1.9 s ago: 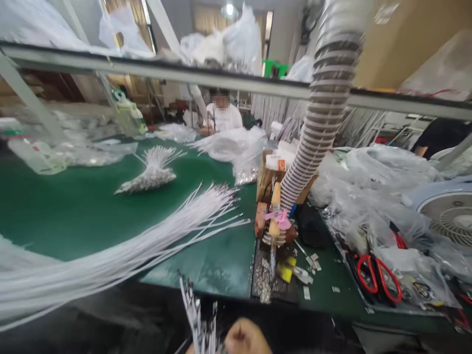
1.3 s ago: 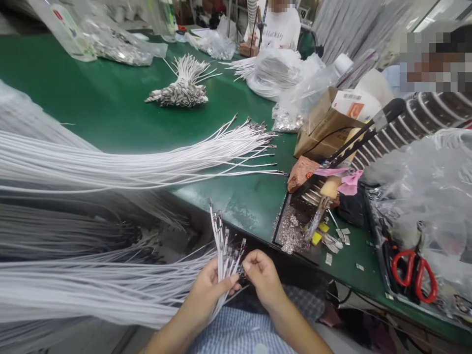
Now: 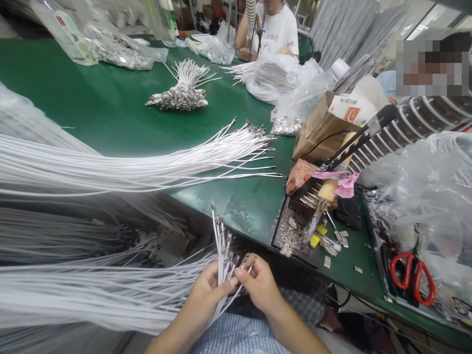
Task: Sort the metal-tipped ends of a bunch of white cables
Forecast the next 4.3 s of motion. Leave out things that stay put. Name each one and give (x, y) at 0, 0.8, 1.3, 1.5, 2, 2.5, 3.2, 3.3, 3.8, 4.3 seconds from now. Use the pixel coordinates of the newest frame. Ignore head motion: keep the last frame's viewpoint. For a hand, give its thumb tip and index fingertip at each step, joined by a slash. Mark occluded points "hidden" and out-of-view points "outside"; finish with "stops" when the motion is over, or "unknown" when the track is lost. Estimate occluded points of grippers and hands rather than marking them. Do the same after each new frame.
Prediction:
left hand: (237, 276)/(236, 263) (237, 278)/(236, 263) (238, 279)/(235, 272) (239, 279)/(237, 270) (241, 282)/(239, 265) (239, 277)/(238, 268) (241, 279)/(237, 270) (240, 278)/(237, 268) (239, 283)/(235, 274) (236, 279)/(231, 272)
right hand: (237, 270)/(245, 273) (238, 271)/(237, 266) (241, 267)/(244, 273) (241, 267)/(244, 276) (236, 269)/(237, 272) (246, 261)/(239, 268) (244, 260)/(242, 268) (245, 260)/(240, 268) (235, 273)/(240, 278) (241, 284)/(246, 284)

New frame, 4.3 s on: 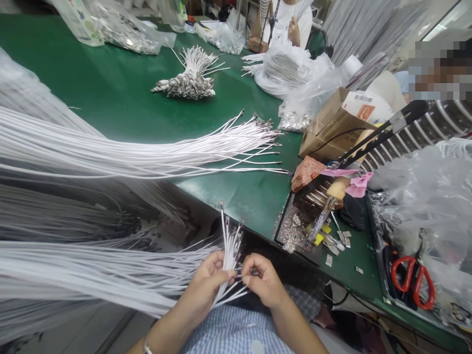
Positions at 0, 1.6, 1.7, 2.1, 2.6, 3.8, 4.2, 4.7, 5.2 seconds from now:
bunch of white metal-tipped cables: (229, 261) (229, 263) (230, 264) (234, 263) (232, 263) (235, 264) (232, 265) (234, 272) (235, 275)
right hand: (242, 276)/(246, 276) (251, 251)/(248, 256) (248, 254)/(247, 262) (251, 253)/(252, 263) (241, 266)/(242, 266) (246, 254)/(246, 256) (243, 261)/(249, 267) (250, 252)/(245, 267) (248, 255)/(249, 265)

